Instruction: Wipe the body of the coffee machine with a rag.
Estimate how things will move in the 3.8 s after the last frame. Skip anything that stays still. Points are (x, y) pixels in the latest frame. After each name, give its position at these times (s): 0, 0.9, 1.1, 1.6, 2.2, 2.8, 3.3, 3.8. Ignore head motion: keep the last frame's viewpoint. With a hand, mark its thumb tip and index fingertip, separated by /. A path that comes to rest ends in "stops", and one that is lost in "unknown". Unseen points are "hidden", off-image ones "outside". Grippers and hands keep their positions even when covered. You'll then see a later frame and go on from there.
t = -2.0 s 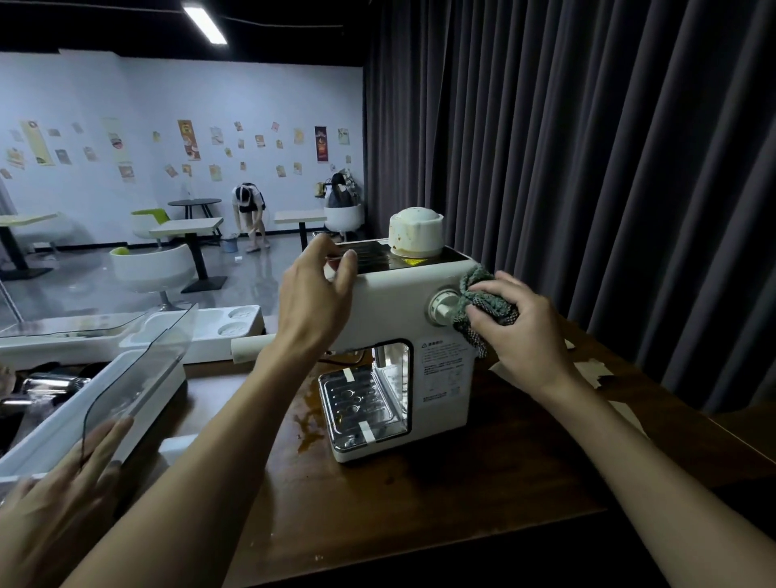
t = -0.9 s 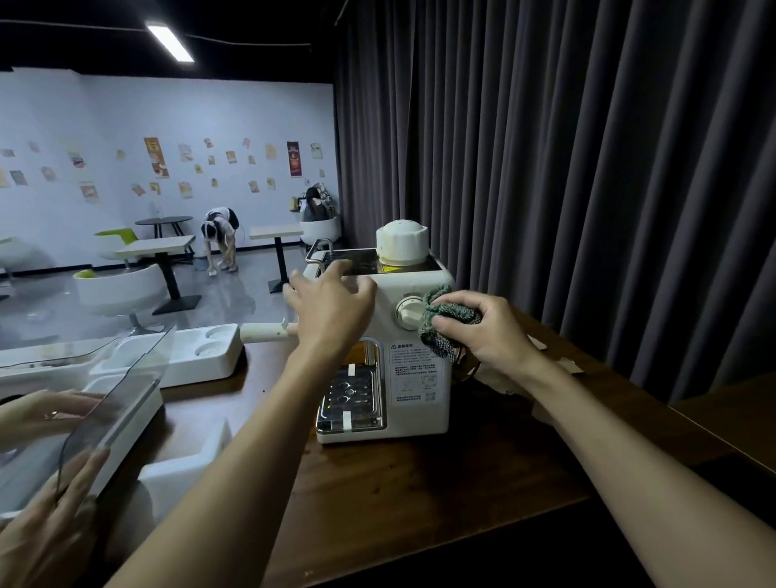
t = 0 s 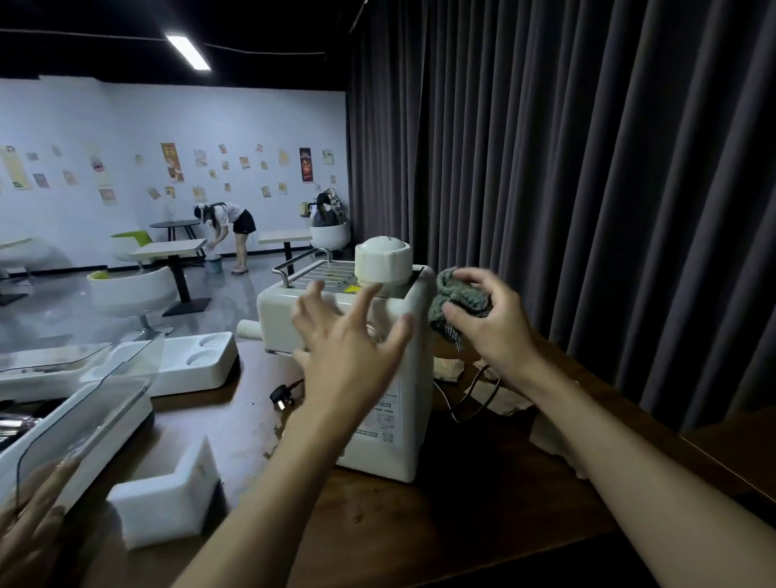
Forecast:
white coffee machine: (370, 364) (372, 370) (371, 373) (361, 373) (355, 374) stops
green knitted rag: (456, 303) (443, 323) (454, 328) (440, 324) (403, 328) (413, 336) (331, 355) (393, 347)
left hand: (407, 314)/(386, 285) (350, 343)/(344, 304) (354, 321)/(349, 305) (326, 312)/(331, 296) (320, 317)/(329, 295) (302, 326)/(317, 301) (284, 324)/(316, 300) (298, 319)/(316, 299)
right hand: (442, 307)/(451, 276) (435, 328)/(436, 292) (442, 333)/(443, 291) (427, 339)/(445, 306) (410, 339)/(412, 306) (415, 340)/(422, 308) (339, 357)/(335, 327) (394, 347)/(403, 321)

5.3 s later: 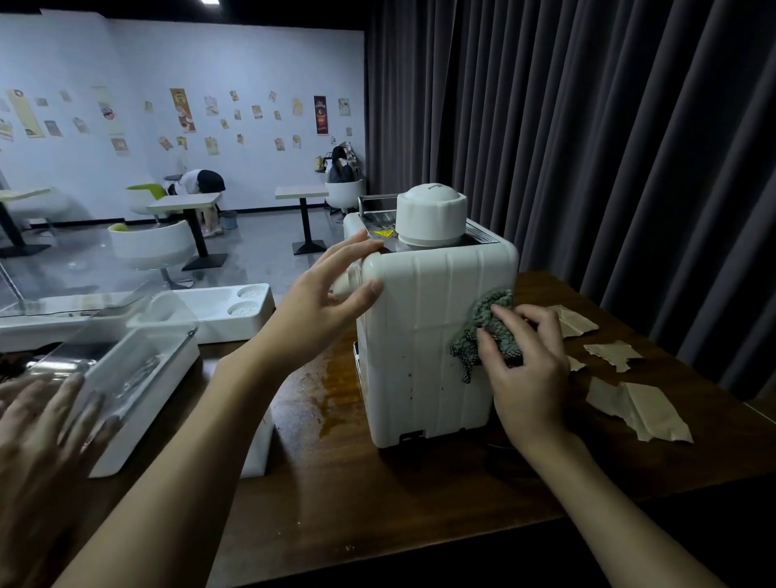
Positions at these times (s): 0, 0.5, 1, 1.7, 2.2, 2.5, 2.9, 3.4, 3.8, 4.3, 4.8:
green knitted rag: (485, 330) (403, 359) (471, 360) (477, 381) (390, 414) (467, 410) (386, 439) (459, 419) (420, 412) (475, 420) (490, 432)
left hand: (381, 283)/(386, 241) (383, 287)/(387, 242) (384, 290)/(385, 239) (384, 288)/(383, 239) (384, 286)/(384, 240) (386, 285)/(384, 241) (383, 285)/(384, 242) (385, 285)/(387, 243) (387, 288)/(388, 244) (449, 402)/(450, 386) (484, 423)/(466, 432)
right hand: (484, 332)/(499, 305) (403, 362)/(413, 332) (462, 361)/(482, 338) (473, 375)/(491, 358) (386, 417)/(400, 402) (472, 401)/(484, 391) (386, 432)/(402, 420) (467, 409)/(480, 401) (425, 404)/(435, 394) (470, 425)/(488, 377) (517, 436)/(516, 418)

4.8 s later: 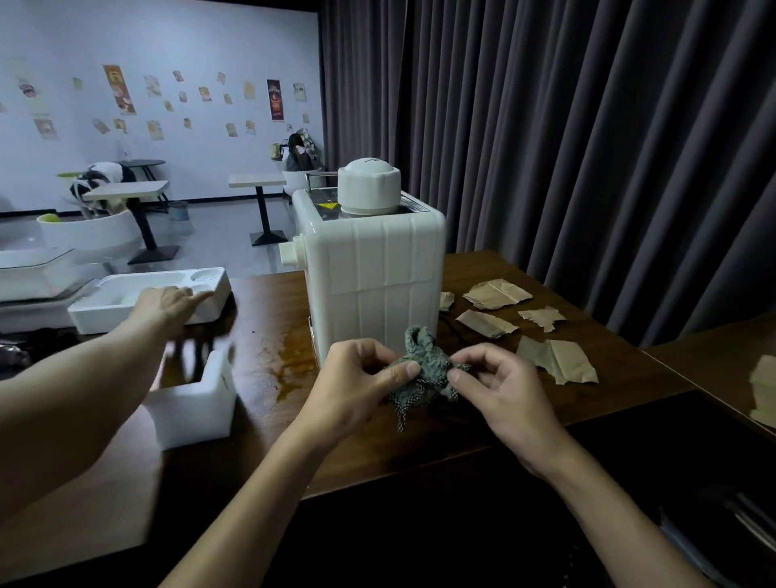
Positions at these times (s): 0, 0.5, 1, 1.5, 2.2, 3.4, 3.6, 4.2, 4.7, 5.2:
green knitted rag: (423, 372) (440, 372) (465, 392) (442, 393) (423, 379) (439, 364) (423, 363) (431, 359) (421, 367) (412, 379)
left hand: (417, 365)/(404, 374) (408, 357)/(408, 356) (448, 361)/(444, 355) (430, 346)/(428, 342) (439, 327)/(442, 306) (417, 349)/(414, 346) (405, 341)/(397, 357) (369, 318)/(360, 300) (333, 302)/(327, 215) (336, 303)/(329, 217)
right hand: (446, 374)/(444, 359) (482, 338)/(475, 333) (467, 330)/(459, 330) (465, 310)/(452, 312) (433, 367)/(430, 340) (444, 378)/(439, 332) (440, 354)/(437, 335) (425, 350)/(442, 320) (429, 355)/(425, 361) (409, 371)/(429, 357)

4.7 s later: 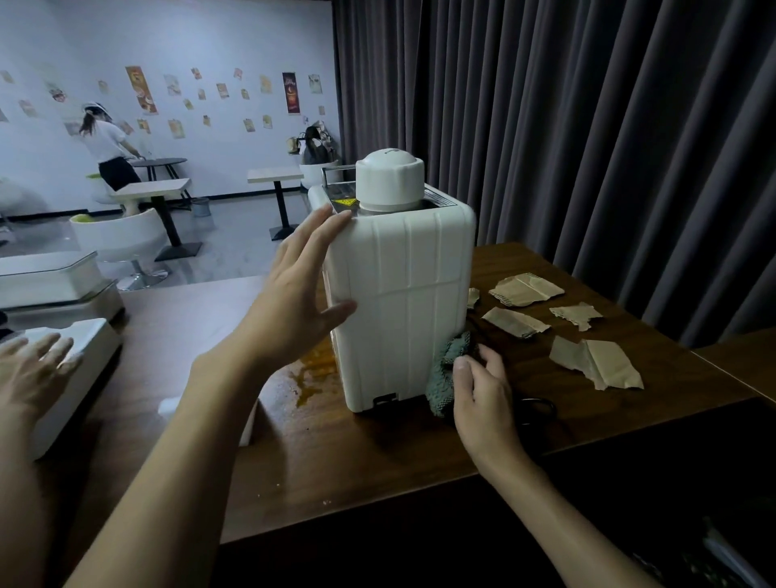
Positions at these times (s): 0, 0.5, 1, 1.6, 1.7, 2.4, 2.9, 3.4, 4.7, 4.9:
green knitted rag: (447, 373) (438, 386) (377, 400) (425, 381) (392, 390) (436, 363) (407, 361) (354, 362) (446, 296) (386, 296)
right hand: (456, 362)/(451, 367) (434, 377)/(456, 362) (370, 395)/(393, 376) (427, 374)/(444, 367) (389, 384)/(405, 375) (438, 352)/(455, 343) (410, 350)/(426, 337) (354, 352)/(364, 338) (453, 278)/(471, 264) (390, 284)/(403, 266)

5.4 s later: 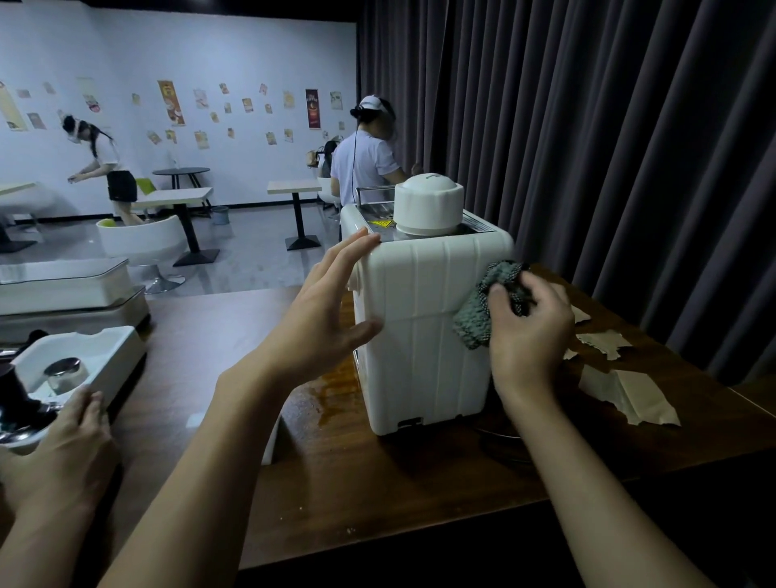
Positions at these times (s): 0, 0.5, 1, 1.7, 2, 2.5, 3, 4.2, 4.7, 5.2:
white coffee machine: (427, 308) (427, 308) (426, 309) (426, 309) (428, 309) (430, 309) (422, 309) (404, 311) (408, 309) (418, 309)
green knitted rag: (490, 303) (394, 298) (459, 262) (499, 249) (422, 294) (491, 337) (496, 342) (477, 226) (461, 204) (489, 213)
left hand: (381, 324)/(380, 234) (376, 328)/(378, 238) (381, 323)/(378, 236) (389, 321)/(378, 235) (385, 322)/(376, 237) (404, 315)/(371, 237) (415, 273)/(357, 243) (493, 245)/(403, 171) (488, 252)/(407, 177) (416, 265)/(366, 170)
right hand: (498, 281)/(517, 266) (395, 288)/(398, 261) (466, 257)/(473, 237) (504, 259)/(509, 233) (426, 314)/(424, 285) (491, 332)/(500, 306) (495, 332)/(497, 309) (474, 215)/(471, 197) (452, 198)/(444, 183) (480, 200)/(475, 186)

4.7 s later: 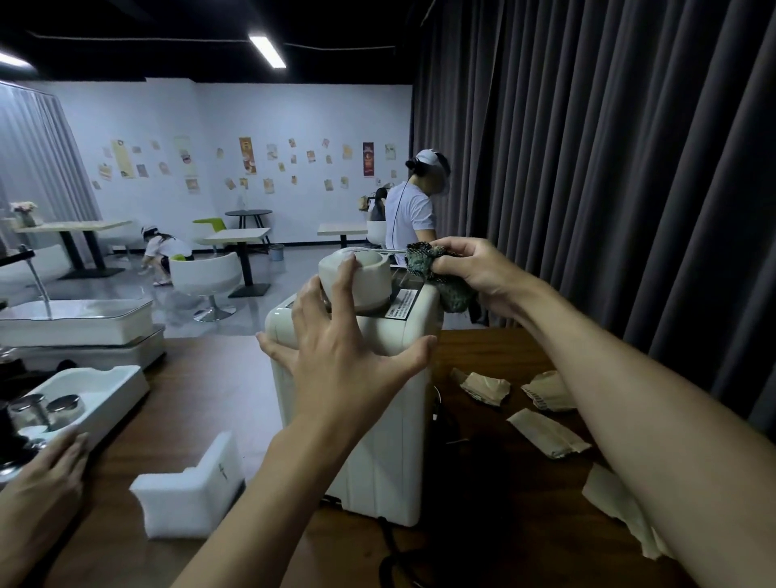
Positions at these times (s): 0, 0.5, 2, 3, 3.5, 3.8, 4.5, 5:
white coffee machine: (360, 388) (362, 392) (360, 433) (365, 420) (357, 419) stops
green knitted rag: (439, 274) (456, 289) (437, 374) (413, 349) (403, 335) (295, 332) (463, 365) (454, 373)
left hand: (434, 339)/(357, 253) (345, 351)/(315, 246) (296, 356)/(319, 329) (290, 355)/(318, 323) (289, 358)/(306, 329) (245, 330)/(300, 320) (261, 332)/(301, 323) (263, 332)/(300, 321)
right hand: (429, 267)/(421, 252) (448, 275)/(441, 261) (433, 396)/(443, 360) (421, 354)/(424, 320) (408, 341)/(411, 299) (282, 359)/(285, 330) (446, 397)/(466, 349) (453, 394)/(467, 351)

